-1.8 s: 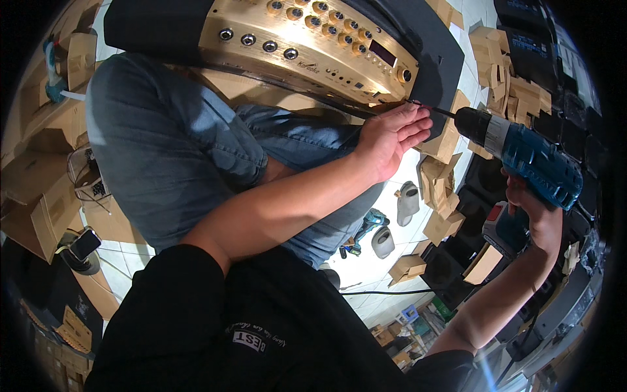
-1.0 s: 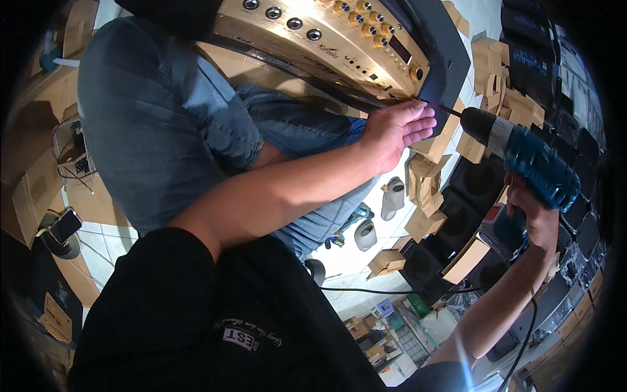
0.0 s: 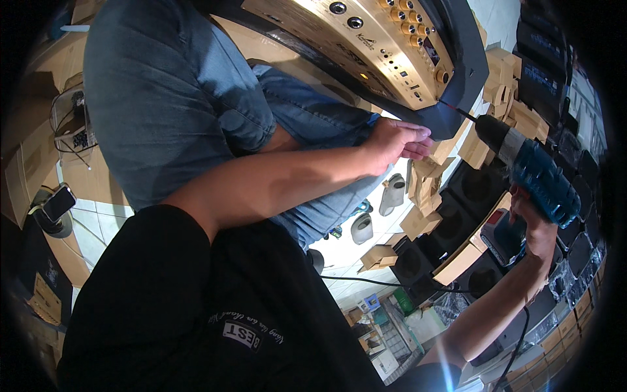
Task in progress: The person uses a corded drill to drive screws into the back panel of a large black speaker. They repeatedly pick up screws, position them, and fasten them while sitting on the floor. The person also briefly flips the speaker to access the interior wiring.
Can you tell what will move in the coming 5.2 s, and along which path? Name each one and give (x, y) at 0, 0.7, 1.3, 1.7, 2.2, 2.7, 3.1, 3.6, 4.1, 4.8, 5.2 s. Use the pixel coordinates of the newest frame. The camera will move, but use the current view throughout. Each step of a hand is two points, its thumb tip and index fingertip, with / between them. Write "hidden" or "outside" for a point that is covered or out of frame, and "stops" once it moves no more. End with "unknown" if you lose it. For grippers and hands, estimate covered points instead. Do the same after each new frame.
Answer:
teal power drill with red-tipped bit: (533, 172) (532, 170) (532, 172) (530, 171) (473, 242) (434, 245) (411, 243) (374, 245) (340, 322) (363, 309) (360, 301)
small black screw: hidden hidden hidden hidden hidden (508, 102) (539, 123) (371, 227) (338, 242) hidden hidden
right hand: (519, 199)/(519, 187) (517, 199)/(520, 186) (517, 197)/(517, 189) (519, 202)/(522, 188) (456, 236)/(465, 216) (416, 249)/(427, 220) (374, 250)/(400, 218) (339, 266)/(356, 266) (336, 309)/(353, 303) (356, 306)/(365, 298) (349, 300)/(362, 287)

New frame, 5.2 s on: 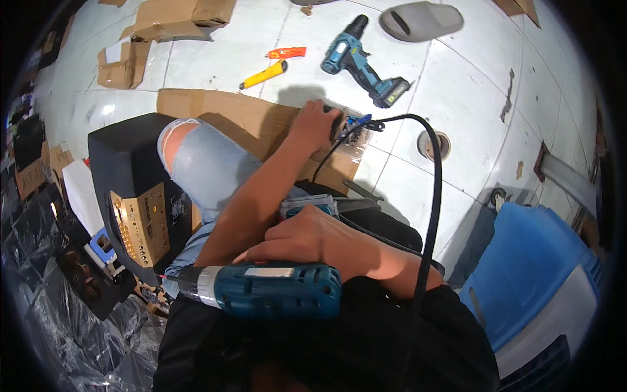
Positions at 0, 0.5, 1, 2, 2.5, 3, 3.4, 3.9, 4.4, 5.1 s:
teal power drill with red-tipped bit: (250, 289) (275, 266) (287, 254) (275, 256) (270, 271) (312, 205) (213, 210) (196, 232) (196, 235) (175, 255)
handful of black screws: hidden hidden hidden hidden (296, 113) (143, 218) (134, 245) (129, 264) stops
left hand: (328, 140)/(336, 116) (342, 125)/(338, 123) (342, 126)/(335, 130) (335, 124)/(335, 119) (294, 103)/(301, 105) (131, 204)/(139, 206) (123, 256)/(124, 255) (124, 257)/(122, 254) (124, 263)/(121, 260) (144, 287)/(140, 280)
right hand: (283, 281)/(255, 257) (278, 258)/(261, 246) (293, 268)/(274, 240) (277, 250)/(264, 235) (275, 262)/(259, 243) (300, 243)/(295, 212) (231, 246)/(215, 216) (219, 259)/(204, 234) (220, 261)/(204, 236) (196, 270)/(195, 264)

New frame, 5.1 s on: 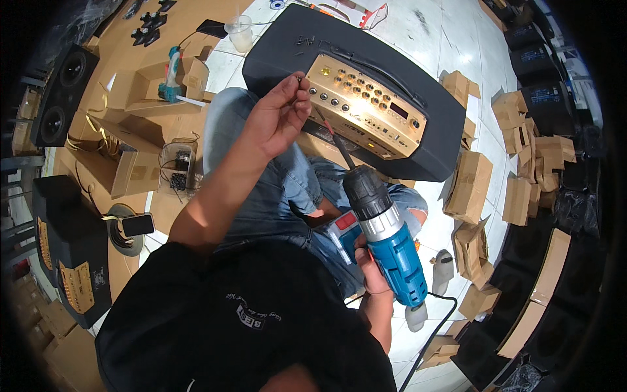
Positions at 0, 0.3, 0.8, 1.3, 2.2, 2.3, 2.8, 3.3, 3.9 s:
teal power drill with red-tipped bit: (390, 247) (355, 225) (393, 213) (398, 227) (402, 256) (403, 268) (389, 276) (424, 195) (418, 50)
small black screw: (302, 80) (363, 186) (410, 296) hidden hidden hidden hidden hidden hidden
small black screw: hidden hidden hidden hidden (362, 204) (355, 192) (329, 155) (312, 118) hidden
left hand: (290, 79)/(301, 75) (289, 103)/(304, 103) (410, 297)/(407, 289) (391, 300)/(385, 292) (352, 207)/(359, 195) (345, 194)/(353, 183) (316, 151)/(323, 139) (306, 118)/(313, 111) (316, 70)/(319, 65)
right hand: (354, 247)/(361, 248) (332, 239)/(337, 232) (373, 221)/(373, 215) (381, 235)/(381, 225) (374, 272)/(375, 238) (373, 282)/(375, 250) (367, 275)/(361, 251) (408, 224)/(410, 212) (373, 42)/(374, 25)

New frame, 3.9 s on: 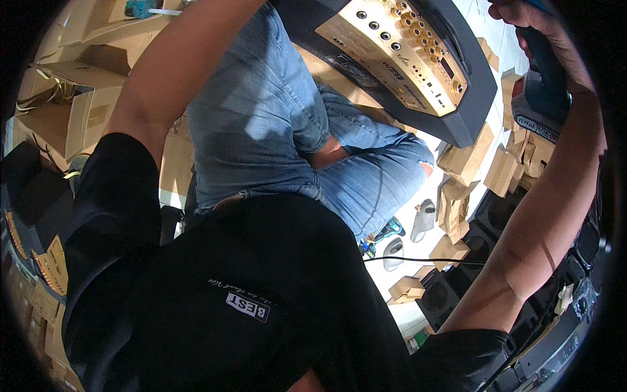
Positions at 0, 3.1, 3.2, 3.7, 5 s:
teal power drill with red-tipped bit: (544, 59) hidden (532, 57) (523, 35) (391, 194)

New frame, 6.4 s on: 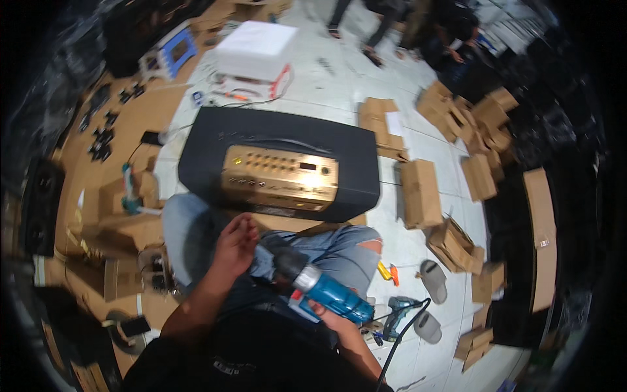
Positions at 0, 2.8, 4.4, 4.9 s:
teal power drill with red-tipped bit: (325, 291) (277, 302) stops
small black screw: (247, 220) (284, 255) stops
left hand: (242, 220)/(249, 217) (281, 251)/(284, 258) stops

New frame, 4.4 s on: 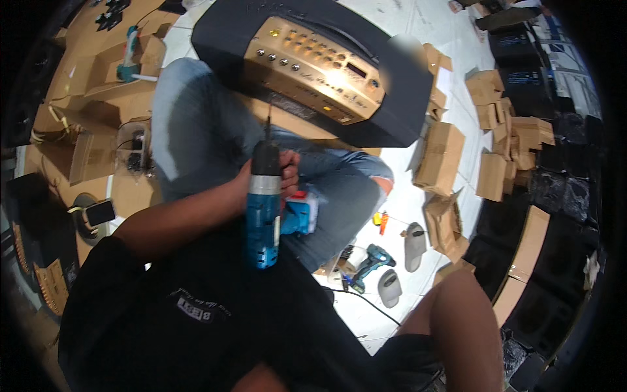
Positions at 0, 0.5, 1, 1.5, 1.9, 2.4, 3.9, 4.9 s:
teal power drill with red-tipped bit: (265, 211) (265, 211) (266, 211) (263, 207) (329, 227) (327, 234) (362, 248) (309, 198)
small black screw: (291, 163) (292, 162) (293, 162) (292, 155) (329, 128) (343, 136) (470, 233) (370, 278)
left hand: (291, 152)/(295, 162) (294, 154)/(299, 164) (291, 149)/(295, 161) (288, 145)/(294, 149) (322, 122)/(329, 127) (342, 126)/(345, 136) (472, 213)/(467, 234) (375, 280)/(369, 273)

